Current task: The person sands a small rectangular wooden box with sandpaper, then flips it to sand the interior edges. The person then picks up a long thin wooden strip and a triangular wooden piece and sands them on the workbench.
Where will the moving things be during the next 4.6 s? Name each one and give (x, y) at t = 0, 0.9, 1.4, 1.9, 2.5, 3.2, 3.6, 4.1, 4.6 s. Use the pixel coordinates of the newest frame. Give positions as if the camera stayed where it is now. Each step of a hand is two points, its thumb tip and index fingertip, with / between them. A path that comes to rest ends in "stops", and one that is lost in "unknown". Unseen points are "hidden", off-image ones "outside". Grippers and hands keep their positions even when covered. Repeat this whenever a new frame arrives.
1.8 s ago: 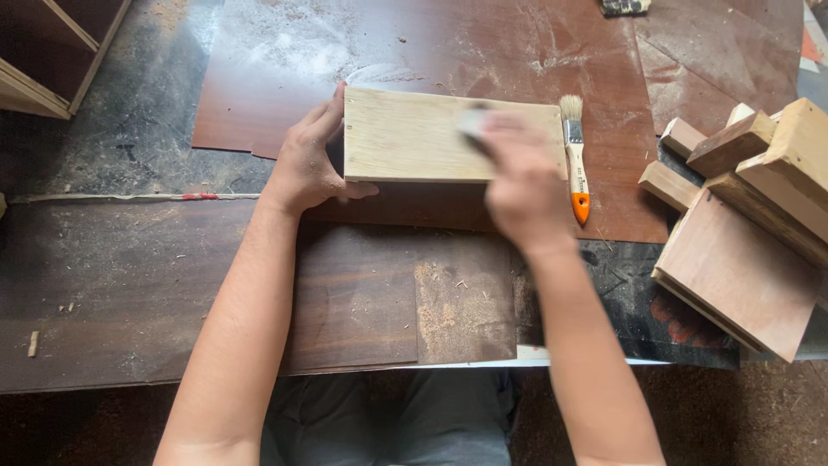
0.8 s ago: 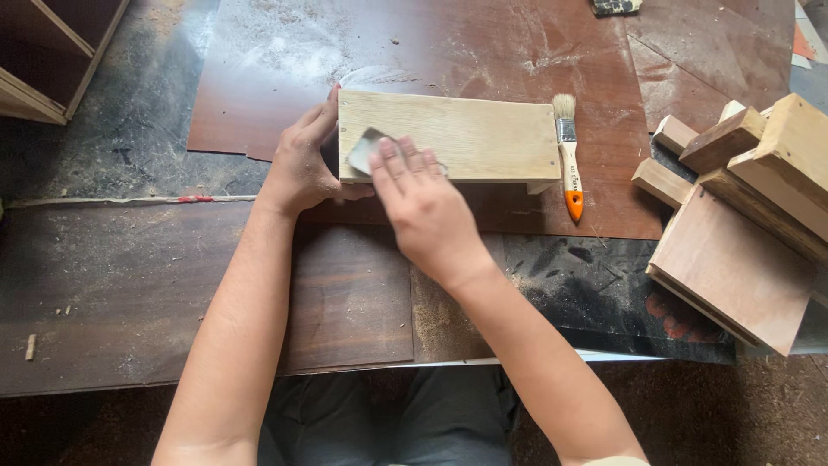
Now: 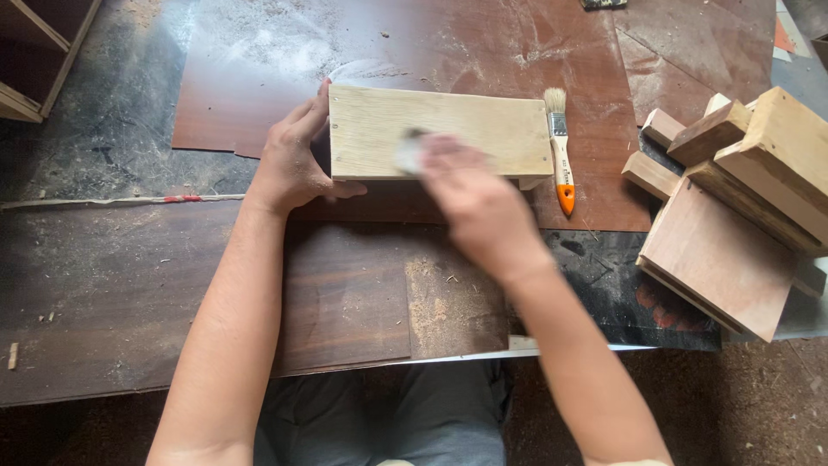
gray-white sandpaper piece: (420, 154) (489, 102) (548, 99) (469, 118) (499, 127) (506, 114) (507, 118) (533, 115) (536, 123)
left hand: (360, 193)/(332, 77) (362, 194)/(331, 80) (361, 193)/(337, 82) (358, 193)/(332, 77) (362, 177)/(323, 84) (362, 177)/(340, 120) (364, 179)/(342, 128) (366, 180)/(346, 130) (370, 170)/(353, 121)
right hand: (467, 184)/(429, 157) (493, 128)/(478, 104) (546, 124)/(541, 110) (449, 168)/(441, 137) (516, 161)/(510, 137) (525, 133)/(528, 113) (529, 117)/(525, 115) (544, 146)/(549, 121) (535, 142)/(524, 117)

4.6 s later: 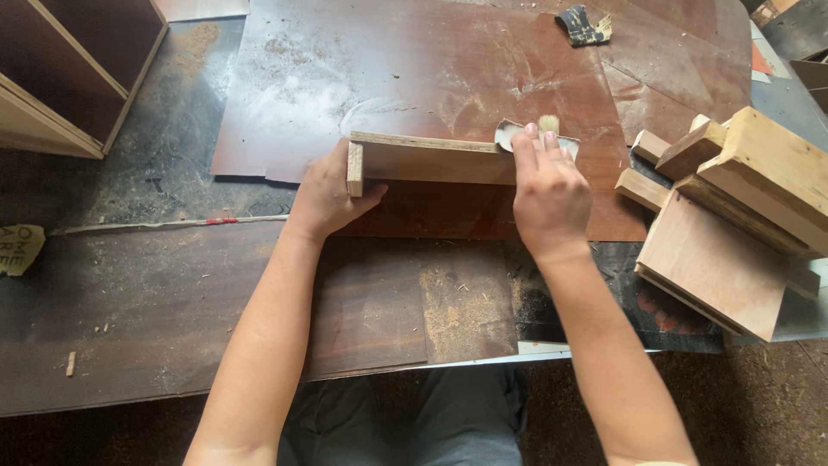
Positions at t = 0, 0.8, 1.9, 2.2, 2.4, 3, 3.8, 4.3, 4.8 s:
gray-white sandpaper piece: (533, 140) (477, 132) (556, 137) (366, 147) (460, 139) (467, 142) (557, 145) (490, 138) (362, 140)
left hand: (385, 187)/(369, 143) (384, 194)/(370, 150) (385, 191)/(369, 155) (378, 171)/(372, 154) (382, 190)/(369, 151) (381, 191)/(368, 153) (378, 190)/(368, 151) (380, 192)/(369, 154) (378, 166)/(370, 143)
right hand: (533, 157)/(522, 134) (492, 136)/(477, 112) (567, 153)/(541, 119) (391, 160)/(364, 137) (485, 151)/(453, 124) (487, 164)/(457, 131) (560, 164)/(541, 133) (499, 154)/(480, 119) (376, 161)/(360, 139)

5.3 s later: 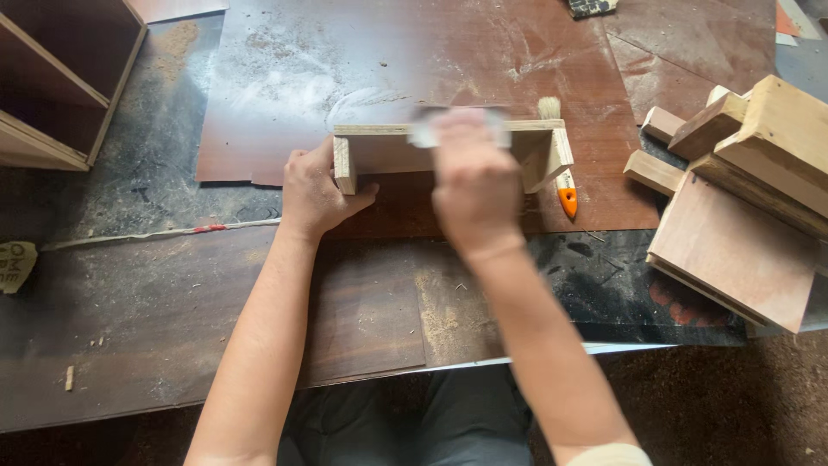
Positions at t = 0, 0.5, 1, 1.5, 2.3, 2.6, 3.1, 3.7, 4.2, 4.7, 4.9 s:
gray-white sandpaper piece: (457, 127) (560, 125) (384, 139) (350, 142) (336, 153) (543, 120) (487, 122) (439, 132) (575, 94) (559, 124) (559, 124)
left hand: (369, 190)/(354, 152) (374, 191)/(361, 148) (370, 189)/(355, 154) (364, 180)/(359, 161) (353, 161)/(335, 139) (368, 192)/(351, 154) (366, 194)/(352, 155) (369, 192)/(353, 150) (372, 196)/(353, 151) (367, 219)/(343, 140) (322, 168)/(329, 146)
right hand: (467, 147)/(439, 131) (563, 131)/(546, 119) (403, 158)/(382, 142) (368, 165)/(356, 146) (364, 170)/(343, 148) (546, 132)/(529, 108) (500, 140)/(484, 120) (460, 150)/(432, 126) (599, 114)/(580, 106) (563, 131)/(564, 127) (574, 129)/(549, 146)

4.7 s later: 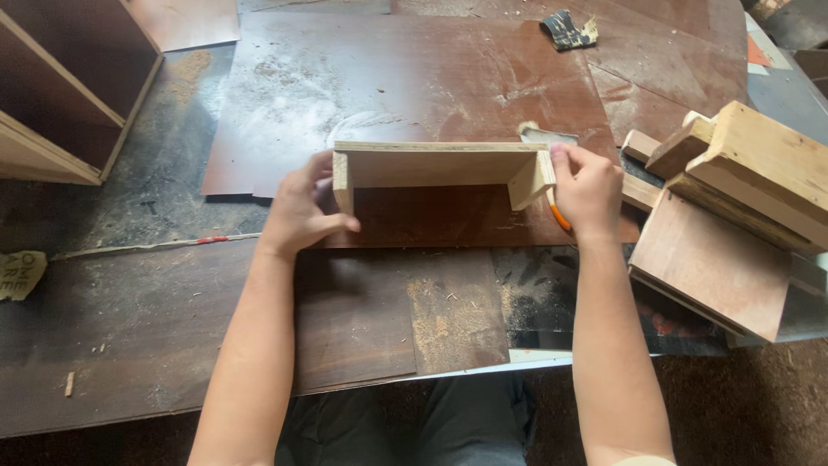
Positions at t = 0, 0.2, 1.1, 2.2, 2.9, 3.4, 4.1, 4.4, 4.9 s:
small pale wooden box: (442, 164) (445, 169) (486, 165) (659, 113) (659, 138) (662, 123) (592, 303) (592, 303) hidden
yellow sandpaper scrap with lettering: (19, 274) (19, 274) (19, 274) (19, 274) (19, 274) (19, 274) (19, 274) (19, 274) outside
left hand: (368, 227)/(348, 155) (328, 179)/(335, 160) (355, 156)/(355, 163) (612, 58)/(617, 41) (589, 107)/(631, 65) (534, 113)/(546, 95) (213, 246)/(184, 203) (134, 275)/(71, 234) (73, 306)/outside
right hand: (555, 149)/(557, 146) (564, 147)/(543, 163) (577, 200)/(574, 177) (636, 218)/(654, 181) (629, 213)/(652, 181) (602, 206)/(630, 179) (281, 219)/(278, 191) (205, 244)/(192, 209) (26, 238)/(48, 214)

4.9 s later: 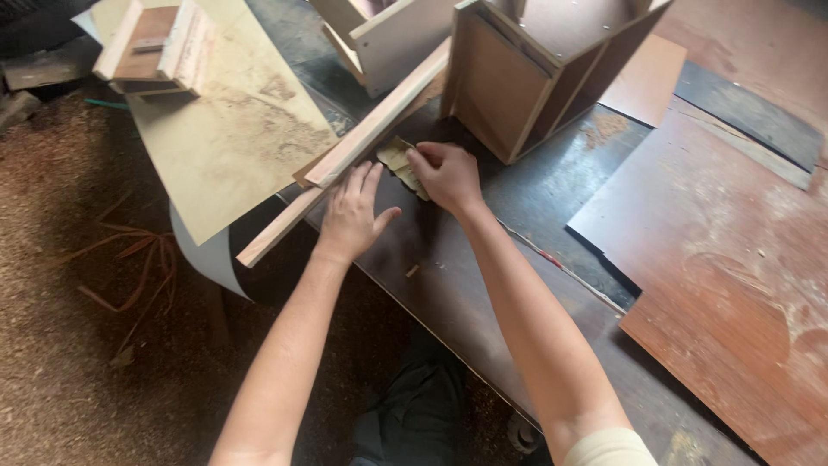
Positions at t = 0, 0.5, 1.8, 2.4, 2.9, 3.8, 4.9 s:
wooden arrow sign on a long strip: (411, 88) (390, 69) (360, 78) (367, 84) (377, 104) (404, 80) outside
left hand: (399, 213)/(376, 164) (330, 174)/(333, 167) (293, 200)/(304, 190) (335, 205)/(325, 182) (348, 254)/(340, 236) (438, 292)/(409, 242) (674, 327)/(698, 288)
right hand: (408, 153)/(419, 143) (338, 117)/(346, 110) (309, 143)/(320, 136) (329, 152)/(347, 145) (350, 183)/(362, 152) (409, 213)/(396, 154) outside

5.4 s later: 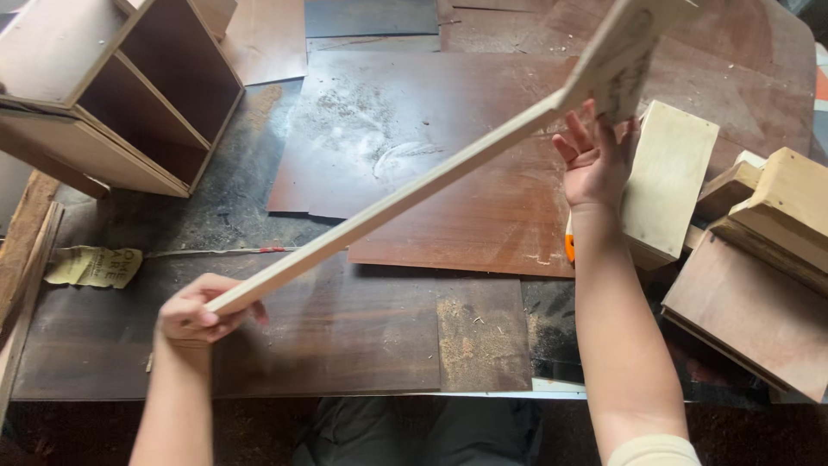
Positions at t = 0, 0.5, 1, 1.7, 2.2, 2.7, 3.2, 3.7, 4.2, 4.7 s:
gray-white sandpaper piece: (618, 174) (618, 174) (618, 174) (618, 174) (618, 174) (600, 158) (491, 171) (506, 163) (506, 170) (506, 170)
wooden arrow sign on a long strip: (433, 177) (413, 188) (405, 202) (370, 225) (363, 225) (351, 220) (336, 218) (342, 217) (348, 224) (344, 226)
left hand: (210, 316)/(259, 296) (265, 290)/(265, 260) (414, 216)/(392, 203) (446, 219)/(429, 198) (463, 230)/(458, 201) (450, 229)/(443, 204) (453, 230)/(438, 184) (467, 267)/(456, 169) (465, 270)/(455, 174) (466, 272)/(456, 177)
right hand: (601, 119)/(624, 103) (579, 148)/(603, 136) (553, 172)/(580, 164) (513, 238)/(549, 227) (577, 203)/(573, 194) (598, 157)/(592, 179) (502, 191)/(495, 187) (518, 183)/(512, 176) (516, 193)/(513, 185) (513, 197)/(513, 188)

